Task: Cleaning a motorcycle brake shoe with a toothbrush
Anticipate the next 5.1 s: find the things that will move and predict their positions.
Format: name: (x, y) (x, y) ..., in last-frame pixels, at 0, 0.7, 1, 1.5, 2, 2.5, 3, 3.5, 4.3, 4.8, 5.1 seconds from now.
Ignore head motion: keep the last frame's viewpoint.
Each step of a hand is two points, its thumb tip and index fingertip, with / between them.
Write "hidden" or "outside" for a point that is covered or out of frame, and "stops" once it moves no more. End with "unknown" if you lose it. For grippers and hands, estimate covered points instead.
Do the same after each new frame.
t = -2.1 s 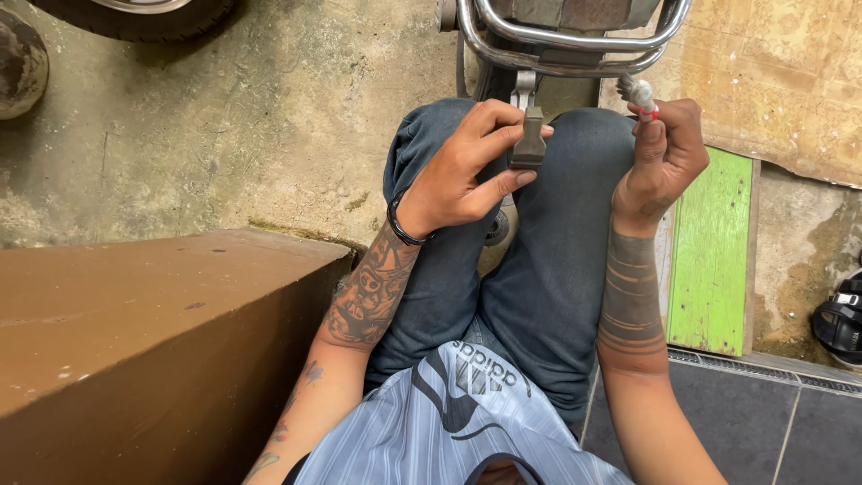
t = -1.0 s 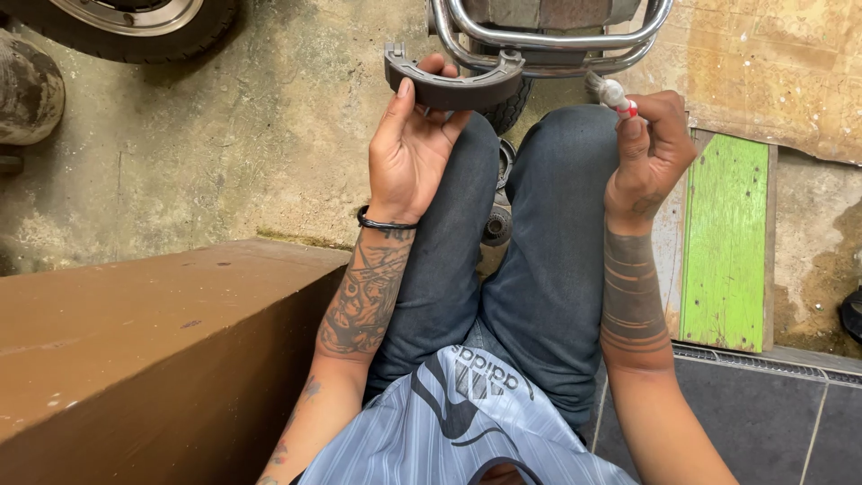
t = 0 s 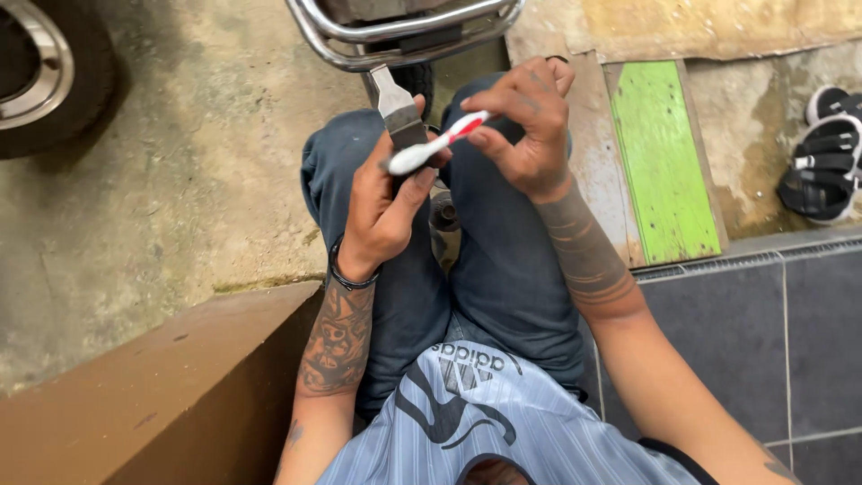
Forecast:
curved grey brake shoe: (405, 128) (386, 139) (387, 138) (392, 137) (391, 138) (395, 138) (403, 138) stops
red and white toothbrush: (448, 137) (450, 144) (451, 145) (474, 122) (476, 110) (473, 107) (441, 166) (464, 144) (490, 107) (472, 109) (474, 108)
left hand: (430, 168)/(427, 115) (404, 180)/(395, 129) (403, 177)/(399, 132) (405, 178)/(398, 132) (403, 180)/(395, 131) (407, 180)/(397, 132) stops
right hand: (474, 137)/(463, 109) (482, 135)/(472, 97) (482, 139)/(474, 98) (504, 123)/(490, 92) (504, 114)/(492, 86) (497, 111)/(488, 87) (474, 157)/(468, 115) (499, 142)/(488, 101) (513, 110)/(500, 85) (502, 110)/(490, 89) (502, 113)/(491, 90)

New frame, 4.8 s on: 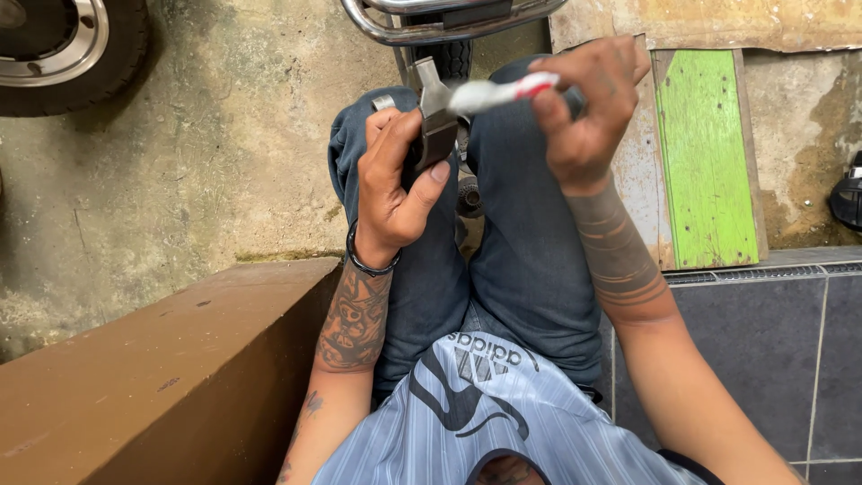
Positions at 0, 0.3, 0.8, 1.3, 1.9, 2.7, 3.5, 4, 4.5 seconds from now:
curved grey brake shoe: (436, 119) (436, 118) (441, 117) (443, 114) (447, 114) (447, 110) (442, 124) (409, 202) (354, 161)
red and white toothbrush: (512, 92) (513, 90) (471, 146) (488, 144) (483, 149) (499, 131) (550, 74) (792, 99) outside
left hand: (441, 169)/(428, 118) (441, 169)/(428, 119) (441, 167)/(427, 119) (443, 169)/(431, 120) (442, 169)/(432, 120) (447, 168)/(434, 117) (436, 172)/(429, 116) (424, 259)/(435, 196) (292, 108)/(406, 153)
right hand: (545, 95)/(533, 71) (545, 98)/(533, 72) (509, 142)/(508, 96) (530, 139)/(522, 89) (518, 143)/(510, 93) (535, 130)/(528, 86) (578, 99)/(564, 85) (821, 126)/(769, 124) (793, 50)/outside

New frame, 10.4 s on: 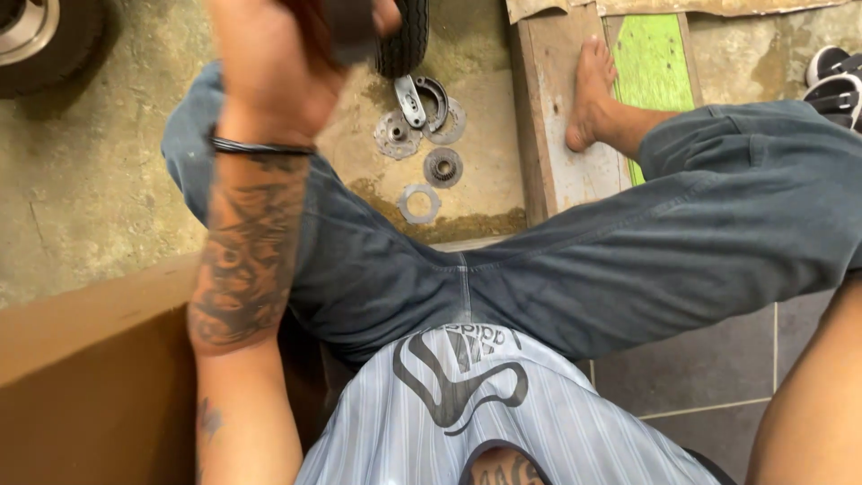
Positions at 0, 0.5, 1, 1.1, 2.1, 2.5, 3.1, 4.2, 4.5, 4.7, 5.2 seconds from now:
curved grey brake shoe: hidden hidden outside outside (508, 206) (509, 196) (507, 191) (507, 188) (506, 188) (499, 185) (491, 172)
red and white toothbrush: hidden hidden (739, 393) (730, 401) (630, 277) (548, 206) (565, 206) (565, 209) (559, 207) (536, 209) (546, 194)
right hand: (562, 126)/(601, 55) (736, 244)/(713, 248) (712, 408)/(688, 400) (720, 426)/(694, 414) (633, 286)/(631, 268) (544, 215)/(559, 211) (557, 211)/(569, 214) (569, 212)/(574, 218) (556, 212)/(565, 211) (539, 212)/(550, 207) (539, 199)/(561, 199)

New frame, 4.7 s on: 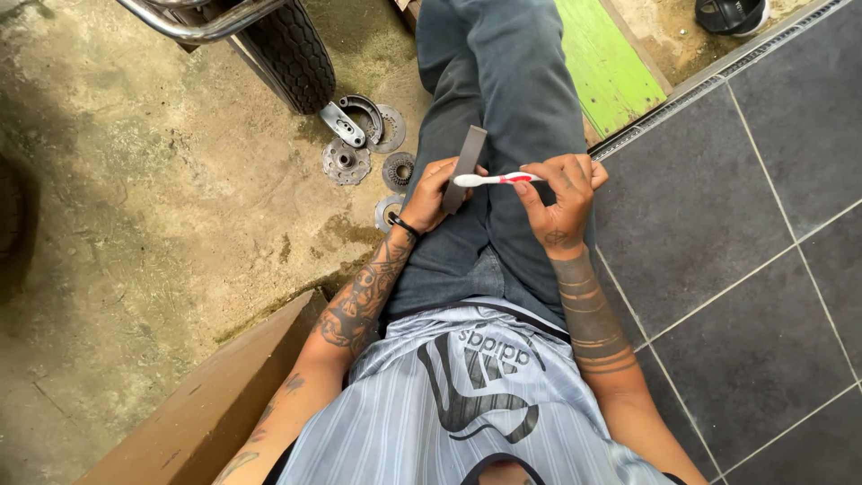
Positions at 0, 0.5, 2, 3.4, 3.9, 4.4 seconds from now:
curved grey brake shoe: (465, 168) (452, 160) (461, 158) (459, 156) (459, 155) (474, 148)
red and white toothbrush: (509, 178) (513, 159) (522, 158) (517, 158) (511, 160) (503, 170)
left hand: (458, 158)/(479, 170) (448, 148)/(471, 151) (458, 151)/(472, 149) (454, 152)/(463, 146) (454, 151)/(463, 146) (467, 146)/(478, 138)
right hand: (514, 180)/(522, 170) (509, 167)/(528, 157) (516, 169)/(538, 162) (510, 171)/(535, 164) (511, 167)/(535, 161) (511, 166)/(536, 154)

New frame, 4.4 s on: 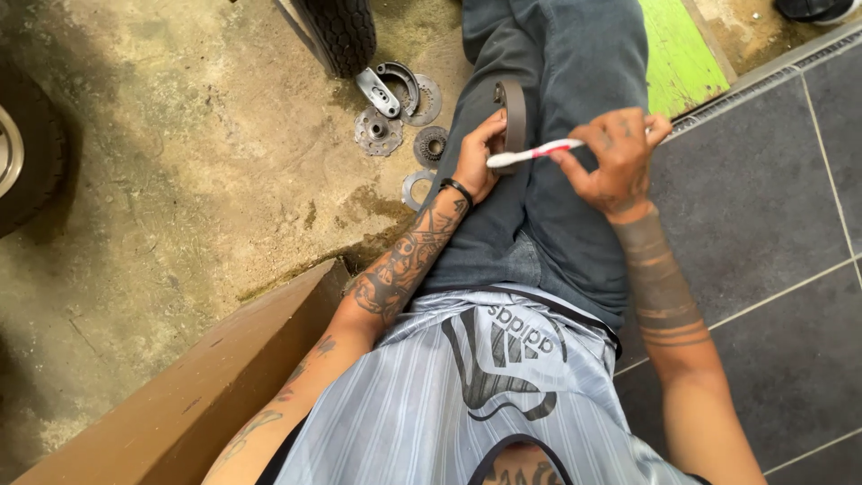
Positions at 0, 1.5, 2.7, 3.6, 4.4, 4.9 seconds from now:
red and white toothbrush: (544, 150) (555, 118) (572, 107) (587, 101) (552, 132) (552, 141)
right hand: (555, 145)/(582, 135) (553, 121)/(583, 118) (563, 120)/(590, 116) (574, 116)/(600, 112) (559, 130)/(586, 124) (555, 143)/(582, 133)

